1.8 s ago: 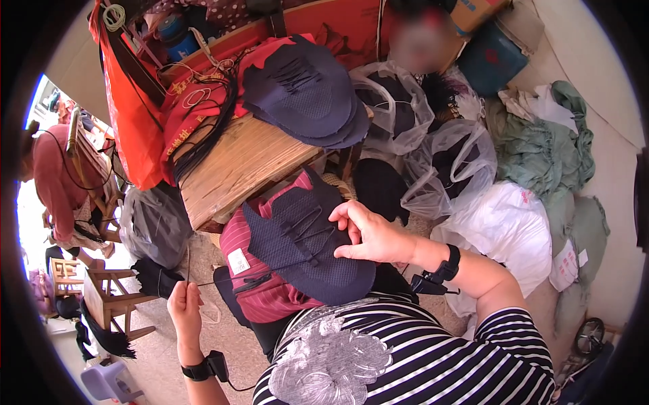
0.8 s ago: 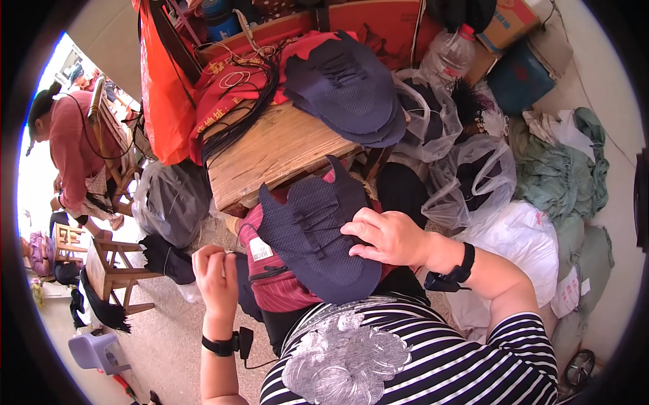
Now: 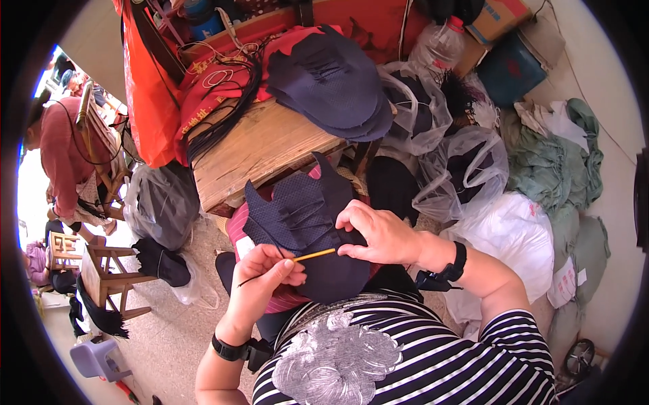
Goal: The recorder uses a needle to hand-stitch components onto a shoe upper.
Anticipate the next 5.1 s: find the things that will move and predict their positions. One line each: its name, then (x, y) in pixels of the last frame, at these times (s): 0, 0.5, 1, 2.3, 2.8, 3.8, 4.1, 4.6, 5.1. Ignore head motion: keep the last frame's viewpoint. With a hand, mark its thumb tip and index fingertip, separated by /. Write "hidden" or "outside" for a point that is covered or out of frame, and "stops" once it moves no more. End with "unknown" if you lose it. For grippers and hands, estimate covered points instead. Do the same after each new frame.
navy knit shoe upper: (309, 231) (310, 232) (309, 233) (295, 240) (304, 233) (308, 230) stops
yellow needle: (312, 255) (309, 245) (321, 241) (357, 200) (406, 150) (372, 152) (375, 153) (356, 218) (346, 225)
black lace cord: (289, 241) (291, 232) (314, 221) (321, 242) (348, 216) (357, 214) (351, 220) (343, 228) (333, 235)
left hand: (287, 260)/(288, 259) (285, 256)/(285, 255) (304, 253)/(302, 252) (316, 273)/(323, 233) (323, 264)/(333, 256) (328, 270)/(333, 260) (311, 277)/(314, 263) (319, 256)/(320, 245) (305, 263)/(289, 245)
right hand: (342, 253)/(343, 224) (344, 256)/(342, 228) (342, 257)/(340, 229) (340, 215)/(297, 223) (376, 160)/(350, 153) (361, 168)/(349, 167) (386, 184)/(370, 187) (386, 219)/(380, 216) (370, 224)/(370, 218)

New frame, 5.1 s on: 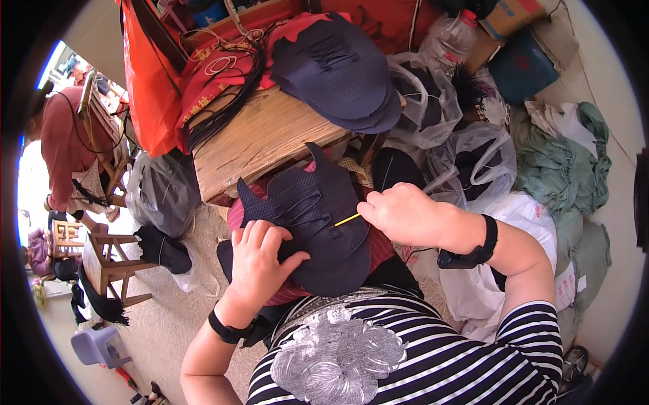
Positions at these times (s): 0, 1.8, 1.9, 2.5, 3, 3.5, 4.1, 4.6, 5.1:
navy knit shoe upper: (311, 223) (308, 224) (308, 224) (307, 227) (311, 226) (323, 216) (314, 218) hidden hidden
yellow needle: (349, 219) (306, 241) (306, 242) hidden hidden hidden hidden (276, 256) (272, 234)
black lace cord: (335, 229) (328, 228) (329, 228) (294, 244) (286, 245) (299, 232) (286, 239) stops
left hand: (306, 257)/(289, 238) (314, 246)/(302, 236) (315, 244)/(304, 235) (251, 259)/(248, 262) (255, 259)/(251, 259) (268, 235)/(267, 233) (250, 234)/(255, 235) (241, 241)/(248, 239) (242, 242)/(249, 239)
right hand: (374, 219)/(374, 213) (347, 247)/(341, 219) (349, 253)/(341, 217) (337, 243)/(336, 220) (344, 199)/(350, 193) (381, 195)/(377, 172) (343, 264)/(320, 219) unknown

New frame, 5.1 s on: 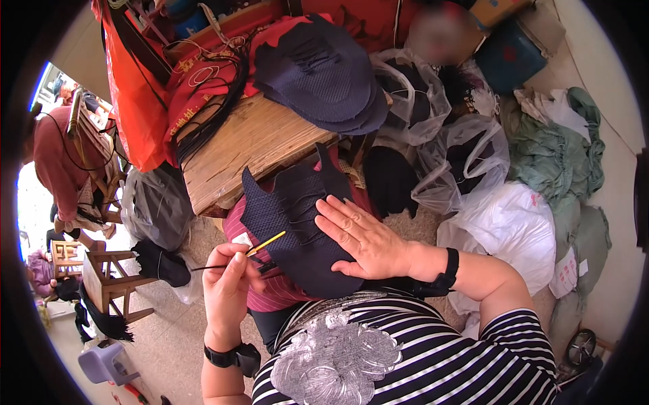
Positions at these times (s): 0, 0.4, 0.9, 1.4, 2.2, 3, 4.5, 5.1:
navy knit shoe upper: hidden hidden (306, 225) (306, 225) (306, 225) (312, 224) (321, 223) (329, 225)
yellow needle: (266, 243) (254, 263) (282, 245) (281, 241) (294, 236) (300, 226) (321, 222) (329, 219)
black lace cord: (281, 249) (280, 252) (285, 250) (287, 245) (296, 241) (297, 240) (312, 228) (321, 222)
left hand: (236, 253)/(243, 249) (241, 279)/(260, 257) (265, 257)/(267, 263) (261, 248)/(266, 251) (280, 251)/(277, 250) (284, 245)/(280, 247) (311, 242)/(284, 227) (315, 237)/(286, 220)

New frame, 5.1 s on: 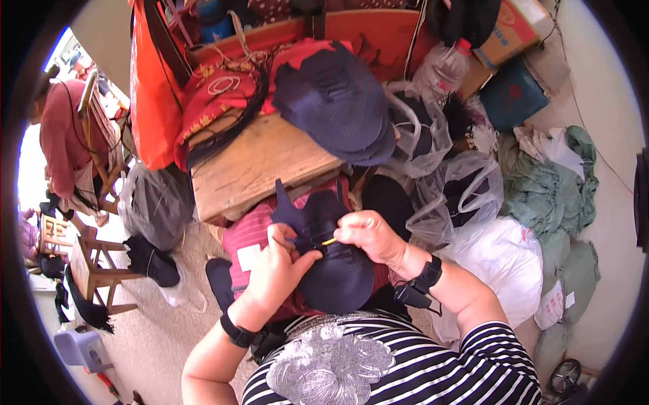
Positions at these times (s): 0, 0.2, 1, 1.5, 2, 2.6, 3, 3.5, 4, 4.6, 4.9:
navy knit shoe upper: (329, 246) (325, 250) (311, 243) stops
yellow needle: (331, 241) (334, 229) (337, 223) (373, 194) (364, 195) (353, 202) (359, 200) (352, 207) (362, 202) (342, 225) (342, 227)
black lace cord: (322, 243) (319, 239) (313, 237) (330, 224) (327, 226) (323, 230) (324, 231) (326, 229) (339, 226) (342, 233) (343, 235)
left hand: (314, 257)/(288, 238) (309, 255)/(286, 237) (267, 238)/(258, 219) (274, 248)/(263, 237) (295, 267)/(299, 257) (301, 268)/(296, 263) (293, 274)/(299, 247) (288, 278)/(297, 250) (316, 278)/(328, 247) stops
right hand: (337, 232)/(360, 241) (350, 215)/(364, 232) (330, 231)/(323, 229) (371, 194)/(359, 194) (361, 198)/(351, 199) (344, 212)/(338, 212) (350, 209)/(343, 209) (348, 218)/(347, 213) (356, 210)/(355, 206) (362, 231)/(358, 220) (362, 235)/(360, 225)

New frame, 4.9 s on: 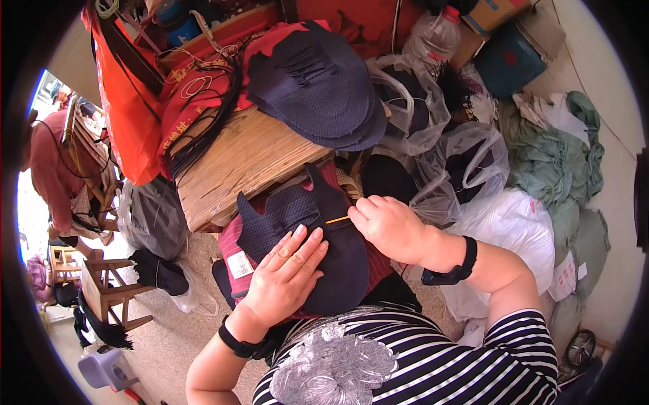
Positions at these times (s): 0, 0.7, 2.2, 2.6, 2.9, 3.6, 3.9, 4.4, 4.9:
yellow needle: (339, 219) (316, 224) hidden (308, 239) (305, 244) (290, 256) (288, 248) (280, 235) (286, 236)
black lace cord: (340, 228) (325, 230) hidden hidden (319, 248) (308, 238) (305, 241) stops
left hand: (314, 276)/(325, 245) (312, 264)/(320, 241) (322, 232)/(308, 232) (309, 252)/(289, 253) (305, 260)/(285, 264) (286, 274)/(270, 277) (285, 266)/(270, 270) (268, 246)/(264, 242) (266, 248)/(266, 244)
right hand: (360, 225)/(357, 215) (334, 222)/(334, 215) (328, 222)/(344, 197) (322, 222)/(329, 213) (323, 228)/(326, 220) (326, 222)/(327, 216) (315, 233)/(310, 227) (298, 227)/(294, 223) (311, 236)/(305, 227)

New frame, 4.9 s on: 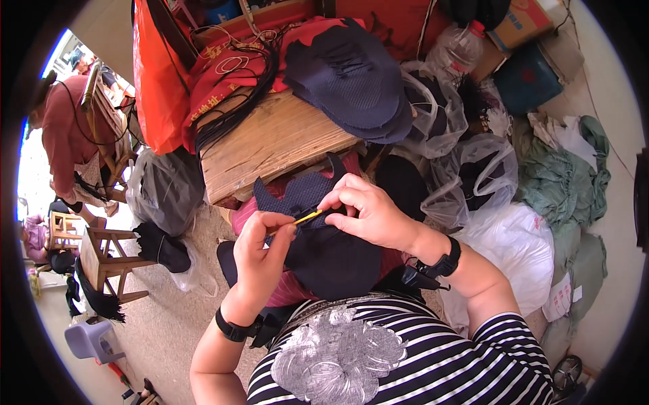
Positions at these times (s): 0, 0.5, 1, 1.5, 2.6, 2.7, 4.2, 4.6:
yellow needle: (307, 217) (309, 210) (311, 207) (312, 213) (316, 202) (314, 200) (287, 199) (281, 203)
black lace cord: (321, 223) (320, 219) (334, 223) (320, 219) (328, 205) (328, 205) (313, 208) (310, 210)
left hand: (287, 227)/(287, 223) (287, 223)/(291, 218) (289, 221)/(294, 216) (291, 224)/(295, 219) (318, 213)/(316, 205) (318, 212)/(317, 205) (308, 209)/(306, 203) (302, 213)/(299, 206)
right hand: (332, 219)/(327, 210) (339, 234)/(342, 222) (343, 218)/(345, 216) (328, 207)/(322, 202) (338, 198)/(330, 189) (339, 196)/(331, 187) (316, 217)/(320, 207) (312, 220)/(311, 202)

